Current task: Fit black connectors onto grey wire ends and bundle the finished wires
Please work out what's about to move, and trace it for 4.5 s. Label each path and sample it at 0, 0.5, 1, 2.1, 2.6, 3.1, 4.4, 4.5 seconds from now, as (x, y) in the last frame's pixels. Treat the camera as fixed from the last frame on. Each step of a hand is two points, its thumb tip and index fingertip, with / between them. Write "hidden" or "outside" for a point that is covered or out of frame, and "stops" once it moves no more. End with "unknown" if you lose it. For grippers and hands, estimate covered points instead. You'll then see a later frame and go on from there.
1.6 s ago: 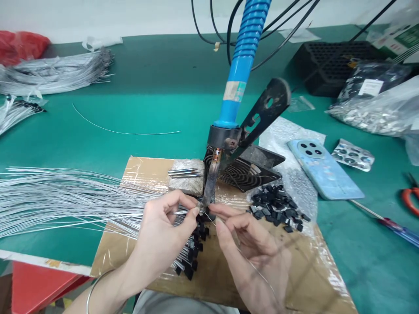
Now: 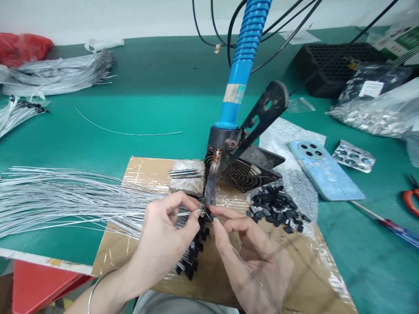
bundle of grey wires with black connectors: (93, 197) (93, 197) (93, 197) (93, 197) (93, 197) (76, 205) (34, 251) (34, 252)
thin silver solder wire: (245, 265) (245, 265) (245, 266) (244, 265) (246, 269) (331, 277) hidden hidden
left hand: (199, 212)/(198, 219) (197, 211)/(198, 218) (197, 212)/(198, 220) (197, 213)/(198, 221) (193, 218)/(196, 225) (140, 240)/(140, 183) (126, 229)/(137, 230) (127, 230)/(137, 230)
right hand: (216, 226)/(219, 240) (214, 227)/(218, 239) (214, 226)/(216, 237) (213, 225)/(215, 234) (213, 229)/(215, 240) (295, 234)/(298, 239) (180, 259)/(171, 262) (179, 260)/(172, 264)

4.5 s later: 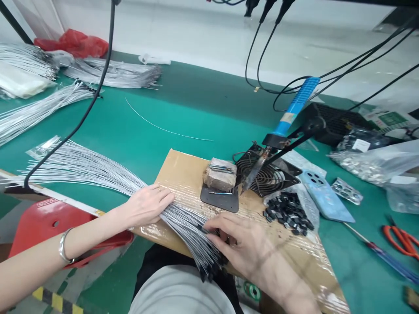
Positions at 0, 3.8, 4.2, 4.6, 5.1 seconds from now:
bundle of grey wires with black connectors: (126, 184) hidden hidden outside (147, 299)

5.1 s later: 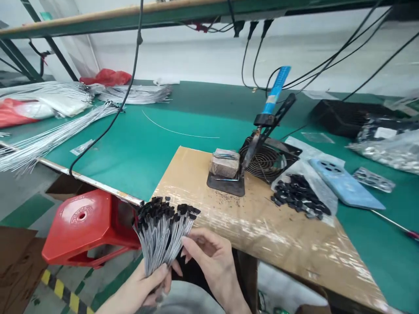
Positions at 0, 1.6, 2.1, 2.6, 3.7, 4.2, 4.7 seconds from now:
bundle of grey wires with black connectors: (157, 257) (159, 248) (169, 249) (164, 253) (163, 255) (163, 259) (163, 254)
left hand: (168, 263)/(173, 277) (172, 251)/(178, 263) (180, 256)/(169, 286) (176, 260)/(174, 282) (176, 261)/(183, 275) stops
right hand: (184, 237)/(183, 241) (201, 236)/(200, 238) (198, 228)/(198, 223) (196, 236)/(196, 249) (195, 243)/(193, 246) unknown

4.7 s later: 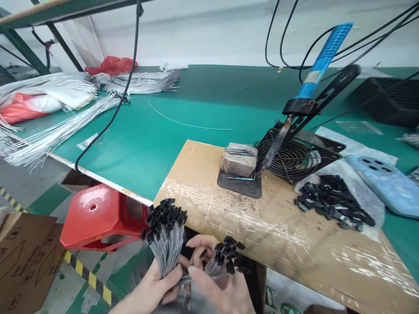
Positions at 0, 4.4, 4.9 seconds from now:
bundle of grey wires with black connectors: (168, 259) (186, 263) (184, 263)

